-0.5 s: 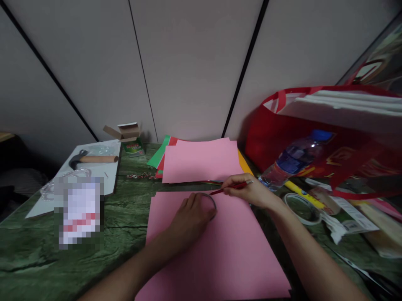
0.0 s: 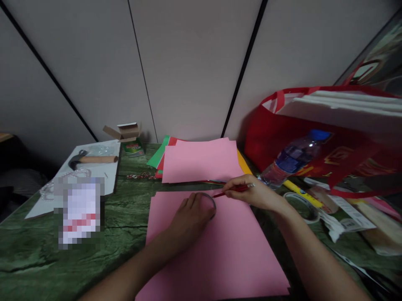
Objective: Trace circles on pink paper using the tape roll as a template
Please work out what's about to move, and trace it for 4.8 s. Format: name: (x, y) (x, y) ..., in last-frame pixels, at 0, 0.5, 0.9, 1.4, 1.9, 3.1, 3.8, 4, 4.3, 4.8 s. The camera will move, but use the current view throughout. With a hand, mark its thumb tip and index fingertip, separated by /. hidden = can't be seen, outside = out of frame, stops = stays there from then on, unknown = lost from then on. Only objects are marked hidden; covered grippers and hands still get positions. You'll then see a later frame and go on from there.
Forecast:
red pencil: (233, 191) (235, 194) (235, 197) (235, 203) (233, 211) (238, 244) (226, 242) (232, 240) (238, 229) (226, 246)
left hand: (203, 215)/(213, 212) (202, 216)/(213, 213) (205, 214)/(215, 212) (208, 215)/(218, 211) (208, 217)/(217, 212) (207, 220)/(215, 218) (206, 222)/(215, 217) (205, 220)/(214, 217) (205, 218)/(215, 217) (207, 217)/(209, 220)
right hand: (225, 193)/(223, 196) (227, 197)/(222, 201) (226, 200)/(222, 205) (224, 208)/(222, 214) (223, 215)/(218, 218) (233, 259)/(221, 244) (227, 250)/(214, 248) (233, 246)/(221, 244) (239, 235)/(225, 230) (225, 261)/(211, 249)

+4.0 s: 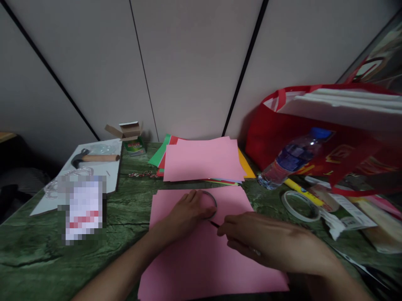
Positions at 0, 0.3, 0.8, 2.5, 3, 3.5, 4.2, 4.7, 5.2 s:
red pencil: (232, 237) (238, 226) (226, 242) (247, 184) (182, 180) (175, 186) (186, 176) (203, 168) (225, 187)
left hand: (206, 218)/(215, 215) (206, 216)/(216, 215) (208, 214)/(210, 218) (200, 211)/(208, 215) (200, 216)/(212, 209) unknown
right hand: (234, 242)/(221, 240) (239, 231)/(226, 227) (226, 256)/(212, 245) (241, 186)/(237, 189) (181, 179)/(179, 179) (176, 188)/(175, 191) (185, 173)/(182, 174) (201, 166)/(201, 169) unknown

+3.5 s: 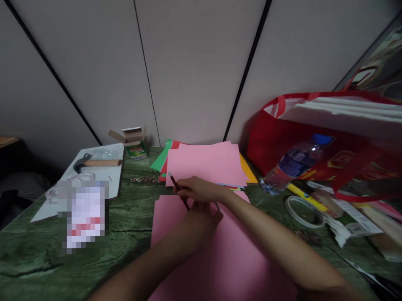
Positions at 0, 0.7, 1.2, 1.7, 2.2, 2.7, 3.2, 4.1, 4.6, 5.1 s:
red pencil: (179, 191) (189, 181) (206, 173) (229, 193) (269, 226) (265, 208) (258, 179) (251, 176) (247, 173) (230, 178)
thin grey tape roll: (206, 211) (206, 211) (206, 211) (207, 211) (201, 209) (223, 208) stops
right hand: (180, 193)/(178, 197) (188, 178)/(185, 179) (204, 171)/(204, 174) unknown

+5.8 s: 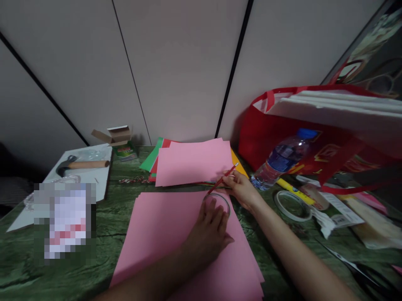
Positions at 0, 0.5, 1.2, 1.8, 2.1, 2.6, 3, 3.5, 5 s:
red pencil: (222, 180) (217, 179) (204, 176) (214, 172) (227, 173) (235, 176) (239, 179) (239, 180) (255, 201)
left hand: (234, 240)/(227, 214) (234, 242)/(230, 216) (235, 246)/(230, 216) (237, 248)/(230, 216) (234, 247)/(229, 216) (230, 245)/(230, 217) (231, 243)/(230, 218) (217, 217)/(229, 219) (213, 217)/(219, 222)
right hand: (220, 175)/(225, 175) (216, 177)/(218, 174) (203, 175)/(201, 170) (213, 171)/(212, 167) (225, 171)/(226, 169) (232, 176)/(235, 175) (235, 179)/(240, 176) (235, 181)/(237, 181) (247, 205)/(241, 210)

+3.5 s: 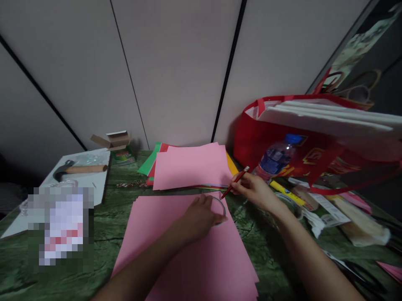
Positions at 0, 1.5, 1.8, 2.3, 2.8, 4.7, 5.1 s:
red pencil: (234, 182) (248, 202) (250, 207) (253, 228) (242, 235) (248, 234) (229, 174)
left hand: (213, 219)/(225, 221) (210, 219)/(216, 224) (212, 219)/(217, 223) (216, 220)/(219, 223) (216, 220)/(221, 222) (215, 218)/(222, 219) (216, 220)/(223, 217)
right hand: (230, 184)/(233, 184) (241, 206)/(236, 211) (240, 213)/(241, 222) (249, 245)/(243, 244) (241, 245)/(229, 244) (239, 242)/(229, 236) (219, 178)/(219, 181)

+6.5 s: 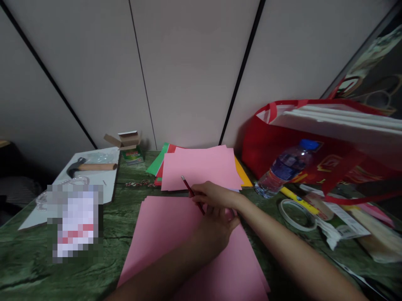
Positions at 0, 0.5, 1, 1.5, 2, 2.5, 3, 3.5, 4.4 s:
red pencil: (193, 194) (206, 180) (235, 176) (259, 249) (261, 269) (266, 276) (292, 244) (266, 232) (265, 229)
thin grey tape roll: (221, 214) (221, 213) (221, 214) (220, 214) (217, 216) (221, 247) (236, 252) (234, 259) (231, 253)
left hand: (228, 225)/(236, 217) (227, 225)/(231, 220) (226, 224)/(231, 220) (229, 225)/(225, 218) (220, 230)/(220, 225) (216, 274)/(223, 260) (223, 283)/(231, 267) (237, 286)/(232, 283) outside/(231, 274)
right hand: (194, 199)/(194, 202) (203, 181)/(208, 184) (230, 176)/(234, 179) (244, 263)/(237, 242) (246, 296)/(239, 268) (246, 298)/(244, 269) (293, 236)/(263, 229) (260, 230)/(254, 230) (263, 226)/(254, 226)

